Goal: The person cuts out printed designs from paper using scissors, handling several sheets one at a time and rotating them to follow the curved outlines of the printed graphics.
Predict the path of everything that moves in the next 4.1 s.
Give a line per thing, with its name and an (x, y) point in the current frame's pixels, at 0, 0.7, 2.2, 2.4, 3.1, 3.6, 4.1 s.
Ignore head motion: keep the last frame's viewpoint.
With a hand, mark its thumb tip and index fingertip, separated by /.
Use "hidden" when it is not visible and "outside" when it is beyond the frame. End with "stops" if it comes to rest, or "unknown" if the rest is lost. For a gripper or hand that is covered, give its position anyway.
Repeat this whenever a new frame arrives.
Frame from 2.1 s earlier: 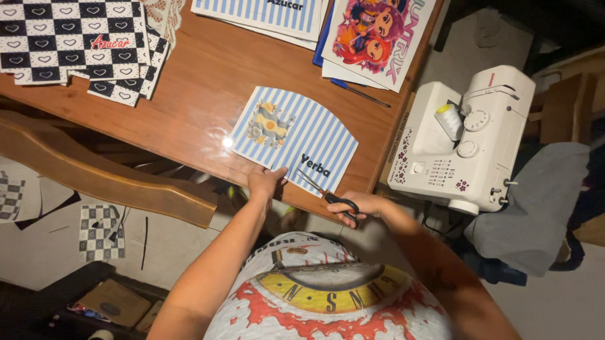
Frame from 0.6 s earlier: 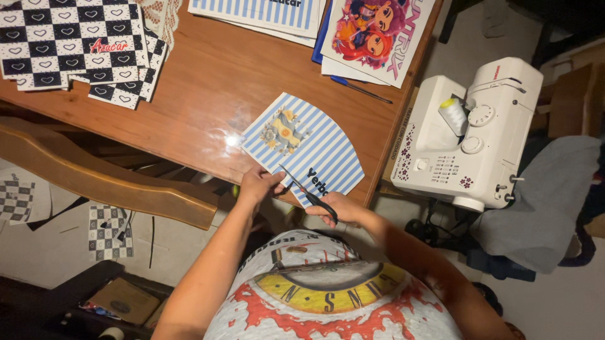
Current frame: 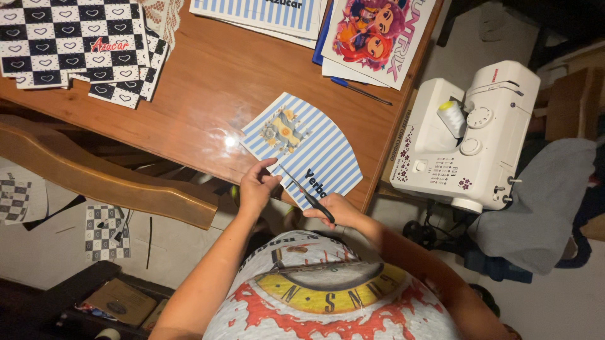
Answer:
black-handled scissors: (310, 198) (308, 195) (311, 191) (313, 190) (318, 191) (353, 166) (354, 157)
blue striped Yerba sheet: (302, 148) (306, 155) (311, 170) (310, 169) (314, 172) (319, 172) (313, 176)
small striped paper scrap: hidden hidden (291, 187) (290, 188) (289, 195) (49, 245) outside
left hand: (280, 178)/(274, 158) (284, 183)/(272, 157) (291, 194)/(281, 154) (291, 196)/(281, 156) (286, 207)/(270, 160) (45, 258)/(33, 265) (263, 175)/(252, 153)
right hand: (304, 215)/(324, 221) (301, 211)/(321, 218) (312, 207)/(332, 207) (314, 208)/(335, 206) (315, 212)/(336, 204) (342, 179)/(362, 174) (347, 164)/(356, 162)

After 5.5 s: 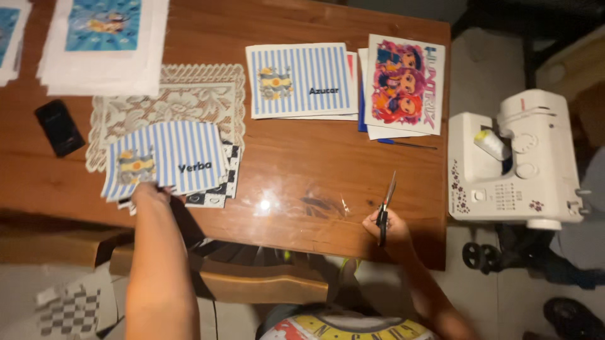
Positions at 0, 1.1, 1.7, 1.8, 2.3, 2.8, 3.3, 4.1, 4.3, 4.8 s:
black-handled scissors: (384, 212) (399, 266) (429, 227) (440, 218) (406, 213) (369, 222) (369, 218) (371, 215) (372, 217) (385, 208)
blue striped Azucar sheet: (299, 80) (293, 77) (305, 119) (329, 166) (339, 211) (334, 213) stops
pink and blue patterned sheet: (351, 68) (351, 68) (351, 68) (351, 68) (351, 68) (351, 68) (335, 61) (425, 73) (413, 79) (396, 98)
left hand: (132, 180)/(138, 181) (262, 100)/(245, 98) (305, 169)/(292, 152) (307, 204)/(301, 189) (324, 222)/(297, 202) (286, 128)/(269, 135) (276, 87)/(272, 79) (397, 24)/outside (418, 97)/(415, 81) (349, 154)/(339, 150)
right hand: (364, 222)/(372, 218) (378, 269)/(385, 273) (410, 231)/(410, 229) (419, 220)/(420, 217) (399, 226)/(413, 225) (390, 234)/(386, 215) (391, 229)/(385, 212) (384, 218)/(381, 211) (385, 225)/(380, 211) (393, 219)/(398, 209)

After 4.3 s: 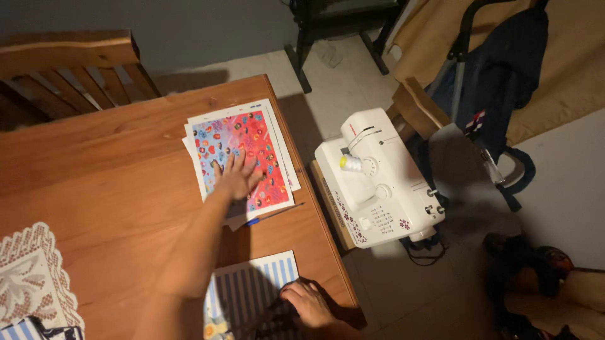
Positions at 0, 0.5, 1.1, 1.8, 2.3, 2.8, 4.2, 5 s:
black-handled scissors: (276, 308) (279, 298) (297, 288) (326, 290) (324, 322) (322, 321) (316, 321) (313, 319)
blue striped Azucar sheet: (248, 302) (248, 302) (240, 304) (228, 296) (226, 290) (224, 294) (226, 302) (227, 304)
pink and blue patterned sheet: (240, 161) (243, 184) stops
left hand: (258, 170)/(250, 153) (210, 269)/(202, 264) outside/(260, 317) (282, 325)/(285, 327) (283, 306)/(284, 301) (283, 306)/(284, 303) (286, 315)/(289, 311) (288, 317)/(293, 314)
right hand: (293, 309)/(281, 296) (293, 306)/(293, 292) (300, 303)/(303, 297) (321, 313)/(329, 316) outside outside outside (305, 337)/outside

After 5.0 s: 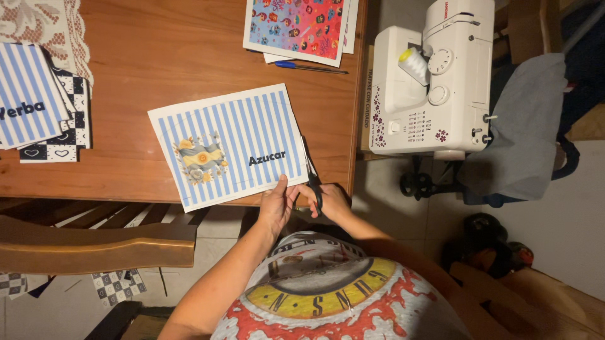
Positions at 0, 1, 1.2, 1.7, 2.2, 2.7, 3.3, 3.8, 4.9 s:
black-handled scissors: (312, 179) (313, 180) (312, 181) (312, 181) (313, 177) (315, 176) (316, 173) (317, 172) (318, 163)
blue striped Azucar sheet: (230, 146) (231, 144) (231, 143) (230, 144) (234, 148) (235, 149) (239, 152) (241, 153) (246, 156)
left hand: (286, 174)/(290, 175) (285, 175)/(289, 176) (284, 171)/(288, 172) (285, 174)/(289, 177) (287, 176)/(293, 178) (289, 182)/(293, 183) (292, 185)/(296, 186) stops
right hand: (299, 189)/(308, 206) (300, 191)/(310, 208) (298, 192)/(308, 209) (300, 194)/(308, 209) (300, 187)/(309, 205) (300, 186)/(310, 202) (300, 179)/(312, 201) (301, 178)/(316, 201) (303, 170)/(317, 192)

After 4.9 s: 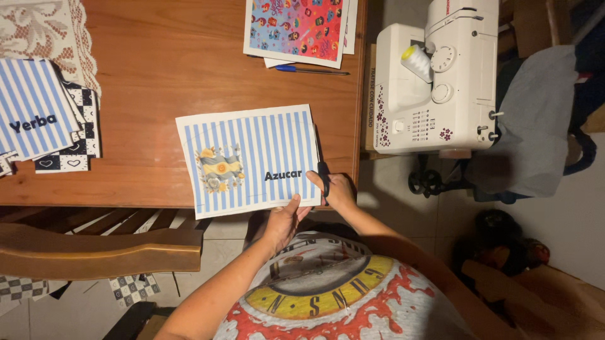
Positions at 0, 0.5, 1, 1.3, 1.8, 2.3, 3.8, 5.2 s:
black-handled scissors: (321, 166) (321, 165) (321, 163) (321, 161) (335, 165) (323, 165) (325, 174) (318, 163)
blue striped Azucar sheet: (251, 161) (251, 161) (250, 160) (250, 160) (233, 139) stops
left hand: (300, 191)/(303, 190) (300, 193)/(302, 192) (297, 192)/(299, 191) (298, 194)/(299, 191) (260, 183)/(261, 181) (250, 205)/(236, 201) (280, 161)/(269, 138) (280, 164)/(270, 140)
right hand: (307, 174)/(321, 195) (306, 171)/(320, 194) (303, 170)/(321, 191) (304, 166)/(321, 189) (320, 173)/(328, 188) (331, 181)/(331, 179) (323, 182)/(330, 195) (309, 177)/(325, 185)

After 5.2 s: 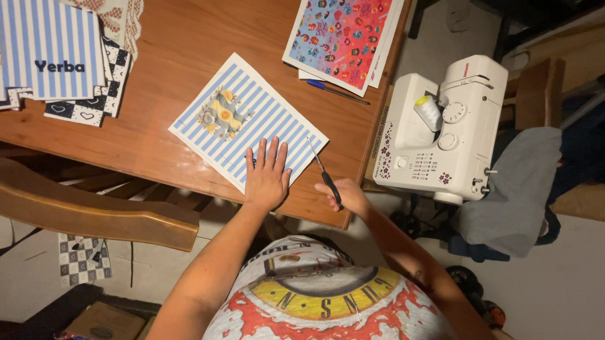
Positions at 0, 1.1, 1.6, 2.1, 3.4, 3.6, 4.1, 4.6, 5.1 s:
black-handled scissors: (326, 177) (325, 176) (322, 173) (320, 171) (316, 184) (317, 182) (318, 177) (315, 170) (313, 166)
blue striped Azucar sheet: (249, 130) (255, 136) (257, 141) (258, 144) (261, 161) stops
left hand: (290, 169)/(286, 144) (292, 177)/(292, 153) (292, 185)/(294, 160) (292, 189)/(296, 165) (284, 163)/(273, 137) (284, 163)/(274, 137) (284, 165)/(276, 139) (285, 168)/(279, 142) (287, 172)/(283, 146)

